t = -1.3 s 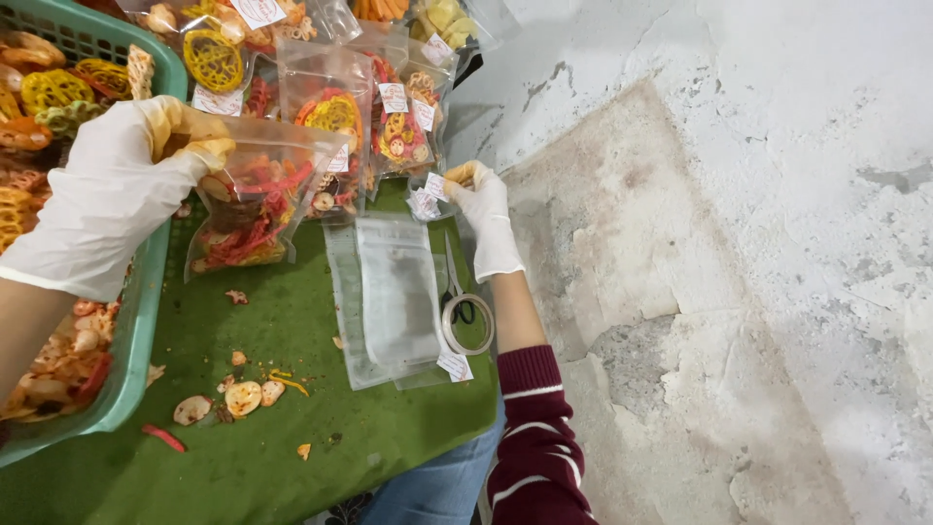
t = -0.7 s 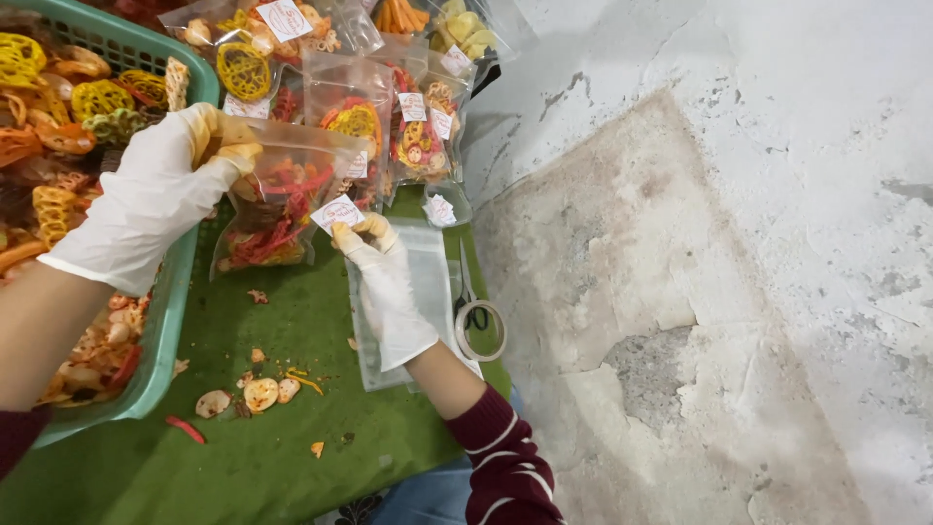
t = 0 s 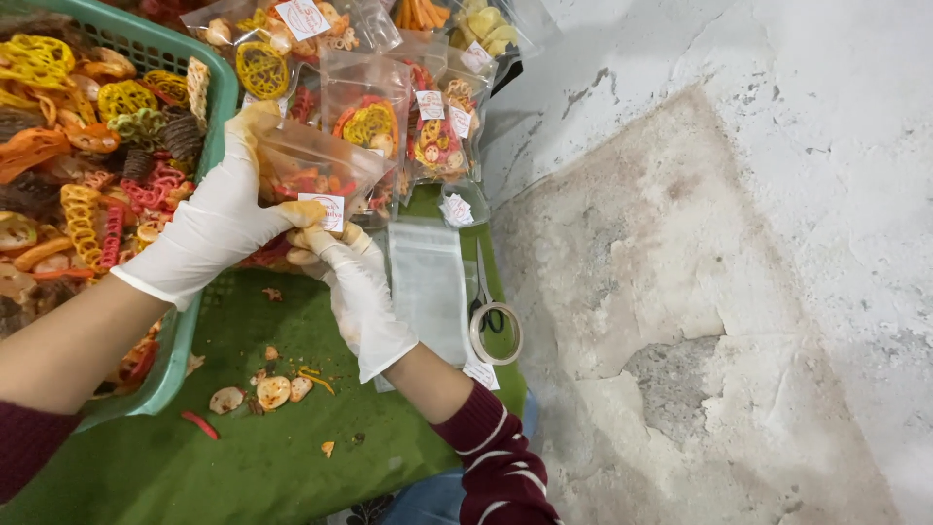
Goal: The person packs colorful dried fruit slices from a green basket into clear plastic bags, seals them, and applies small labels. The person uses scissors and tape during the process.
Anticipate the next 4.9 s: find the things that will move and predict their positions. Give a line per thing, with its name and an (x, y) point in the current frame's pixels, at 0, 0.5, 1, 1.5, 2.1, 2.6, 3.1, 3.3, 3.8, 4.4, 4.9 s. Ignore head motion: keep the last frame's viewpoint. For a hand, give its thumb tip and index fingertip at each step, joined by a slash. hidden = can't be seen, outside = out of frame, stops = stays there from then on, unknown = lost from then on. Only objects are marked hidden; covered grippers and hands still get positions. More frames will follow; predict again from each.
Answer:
clear zip bag of colorful snacks: (311, 187) (298, 189) (299, 193) (304, 178) (305, 179) (301, 183) (297, 186) (308, 182) (300, 175) (310, 174) (330, 218)
small white label with red print: (322, 211) (306, 208) (307, 212) (320, 206) (313, 194) (306, 194) (301, 193) (313, 195) (312, 201) (292, 189) (342, 238)
roll of tape: (496, 332) (496, 332) (496, 332) (496, 332) (496, 332) (494, 323) (507, 296) (495, 263) (413, 236) (410, 213) (445, 230)
left hand: (316, 204)/(278, 122) (308, 214)/(253, 101) (317, 241)/(300, 192) (332, 211)/(299, 154) (316, 204)/(283, 164) unknown
right hand: (313, 228)/(311, 226) (321, 221)/(322, 222) (324, 213)/(328, 217) (340, 216)/(352, 218) (489, 291)/(524, 250) (477, 356)/(487, 344) (508, 316)/(504, 313) (511, 288)/(500, 290) (456, 270)/(442, 273) (444, 237)/(426, 241) (483, 248)/(463, 248)

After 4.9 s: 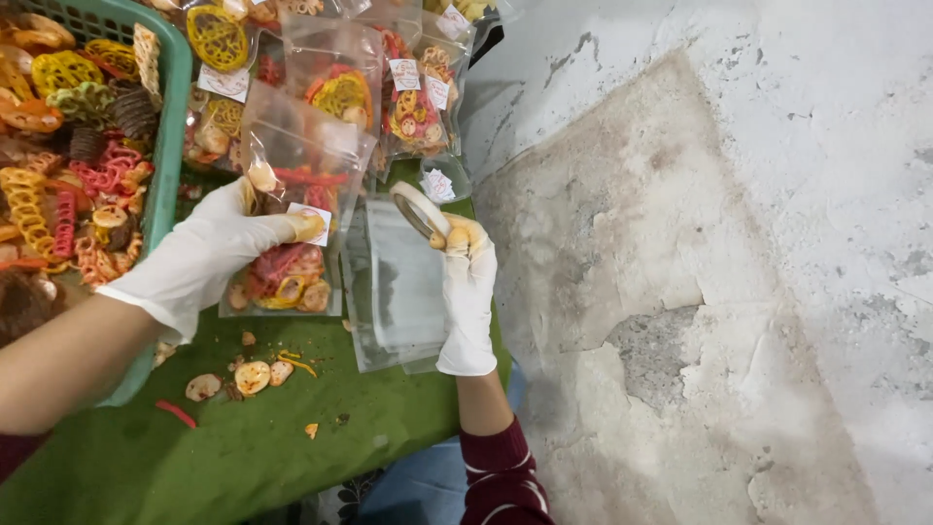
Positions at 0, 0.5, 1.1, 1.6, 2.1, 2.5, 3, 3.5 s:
clear zip bag of colorful snacks: (294, 204) (282, 246) (282, 263) (291, 276) stops
small white label with red print: (309, 225) (289, 250) stops
roll of tape: (420, 213) (429, 223) (417, 219) (376, 239) (377, 242) (363, 249) (376, 240) (368, 247)
left hand: (316, 222)/(279, 200) (301, 251)/(245, 221) (288, 200)/(247, 160) (344, 230)/(340, 186) (345, 236)/(343, 211) (331, 232)/(316, 223) (302, 215)/(300, 218) (319, 200)/(213, 82)
right hand: (460, 231)/(440, 232) (465, 233)/(446, 226) (447, 247)/(427, 245) (389, 284)/(384, 268) (389, 288)/(381, 270) (376, 297)/(368, 277) (396, 287)/(386, 270) (398, 290)/(379, 278)

